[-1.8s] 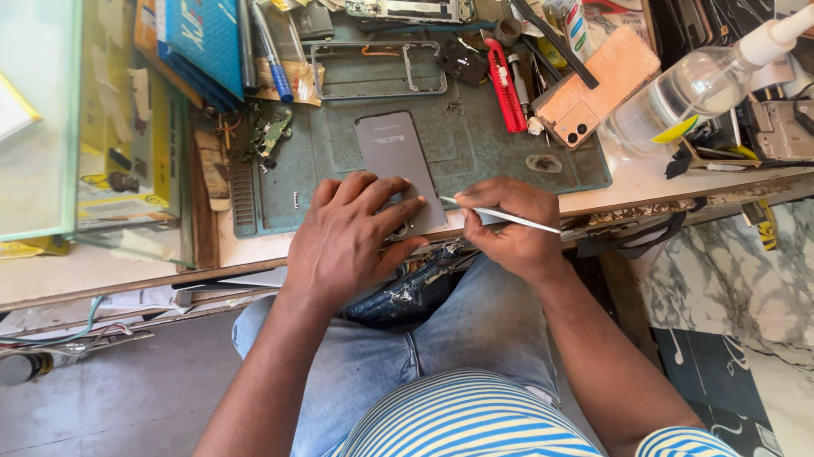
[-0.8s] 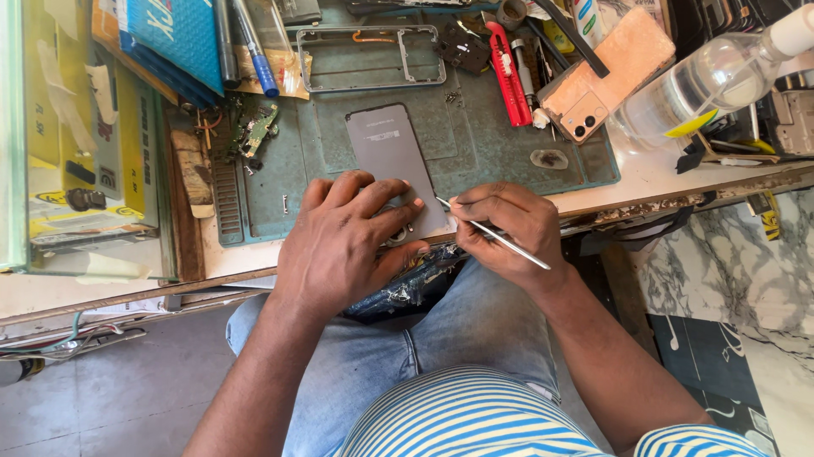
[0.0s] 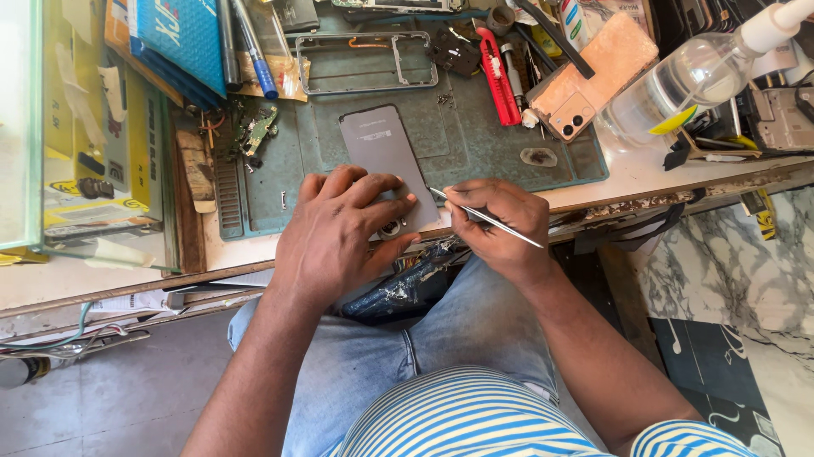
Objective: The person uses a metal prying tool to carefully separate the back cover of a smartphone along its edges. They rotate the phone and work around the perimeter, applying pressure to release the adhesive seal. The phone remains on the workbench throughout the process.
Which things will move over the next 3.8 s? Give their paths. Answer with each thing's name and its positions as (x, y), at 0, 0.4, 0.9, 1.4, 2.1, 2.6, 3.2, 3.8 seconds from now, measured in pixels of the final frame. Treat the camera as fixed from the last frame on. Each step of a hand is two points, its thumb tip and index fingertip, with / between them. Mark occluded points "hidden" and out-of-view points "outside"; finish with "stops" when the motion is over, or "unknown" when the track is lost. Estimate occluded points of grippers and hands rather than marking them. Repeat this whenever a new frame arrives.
metal tweezers (prying tool): (487, 218) (491, 211) (485, 199) (491, 191) (524, 210) (514, 209) (498, 188) (484, 210)
left hand: (413, 240)/(410, 202) (414, 240)/(410, 202) (413, 240)/(410, 201) (413, 246)/(407, 200) (426, 234)/(413, 232) (440, 254)/(415, 226) (423, 225)/(390, 197) (428, 244)/(412, 193)
right hand: (451, 205)/(454, 193) (451, 200)/(454, 186) (448, 187)/(450, 172) (454, 184)/(457, 166) (476, 223)/(476, 206) (466, 219)/(468, 204) (459, 191)/(461, 175) (445, 199)/(457, 192)

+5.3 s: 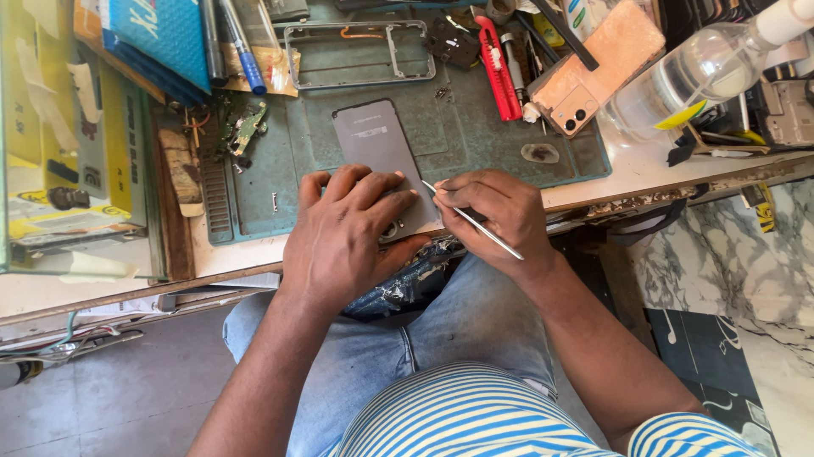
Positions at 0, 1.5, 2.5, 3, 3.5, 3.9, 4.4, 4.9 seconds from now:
metal tweezers (prying tool): (473, 221) (475, 206) (473, 171) (492, 113) (453, 169) (433, 169) (443, 141) (477, 191)
right hand: (439, 203)/(445, 196) (438, 191)/(446, 181) (442, 182)/(441, 161) (481, 132)/(467, 102) (437, 188)/(426, 169) (439, 178)/(432, 158) (432, 154)/(436, 142) (454, 205)/(463, 200)

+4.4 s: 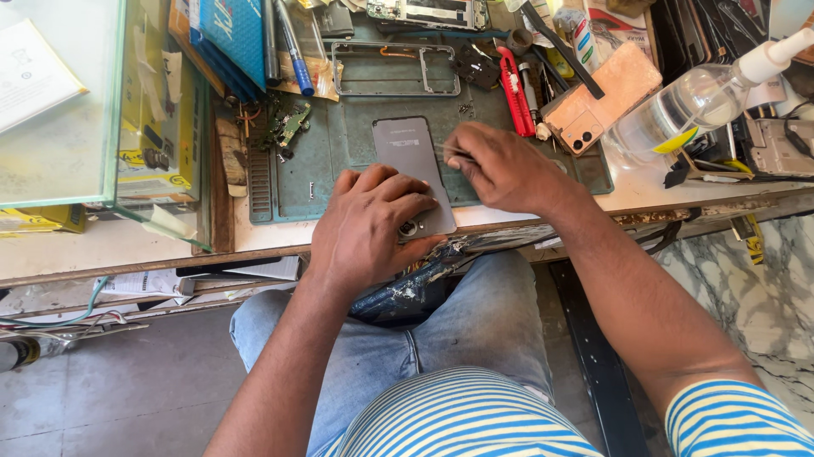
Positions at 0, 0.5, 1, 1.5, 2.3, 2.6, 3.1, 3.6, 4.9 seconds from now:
metal tweezers (prying tool): (460, 154) (491, 199) (476, 183) (467, 187) (460, 184) (455, 189) (456, 191) (457, 189) (462, 184)
right hand: (450, 165)/(455, 154) (469, 211)/(477, 207) (477, 192)/(465, 170) (471, 196)/(462, 179) (473, 189)/(466, 179) (464, 192)/(457, 178) (460, 193)/(458, 181) stops

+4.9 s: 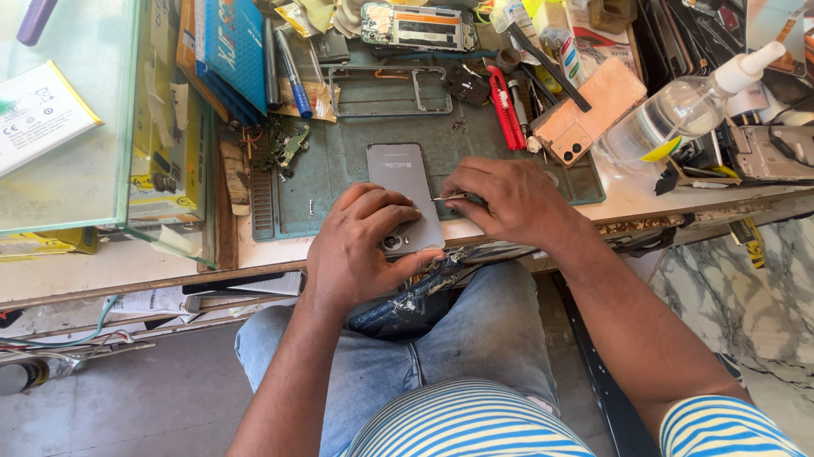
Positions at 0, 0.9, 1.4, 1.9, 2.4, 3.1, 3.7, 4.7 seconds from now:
metal tweezers (prying tool): (458, 197) (451, 192) (449, 192) (442, 194) (440, 195) (452, 190) stops

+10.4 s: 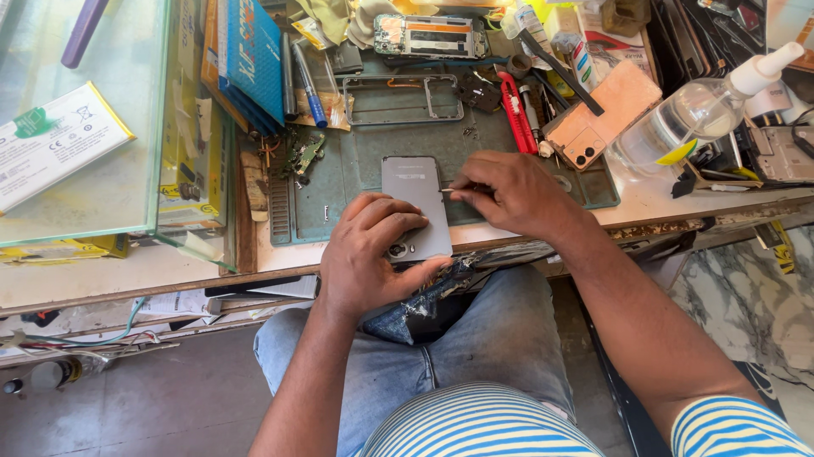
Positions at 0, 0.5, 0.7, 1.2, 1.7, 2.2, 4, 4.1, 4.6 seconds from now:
metal tweezers (prying tool): (459, 189) (463, 191) (452, 188) (452, 189) (462, 188) (462, 190) (458, 168) (455, 172) (446, 179)
right hand: (455, 199)/(462, 188) (454, 200)/(458, 185) (456, 192)/(462, 184) (455, 193)/(461, 184) (454, 199)/(457, 184) (452, 202)/(455, 183) (451, 179)/(459, 168) (452, 181)/(462, 170) (449, 183)/(455, 177)

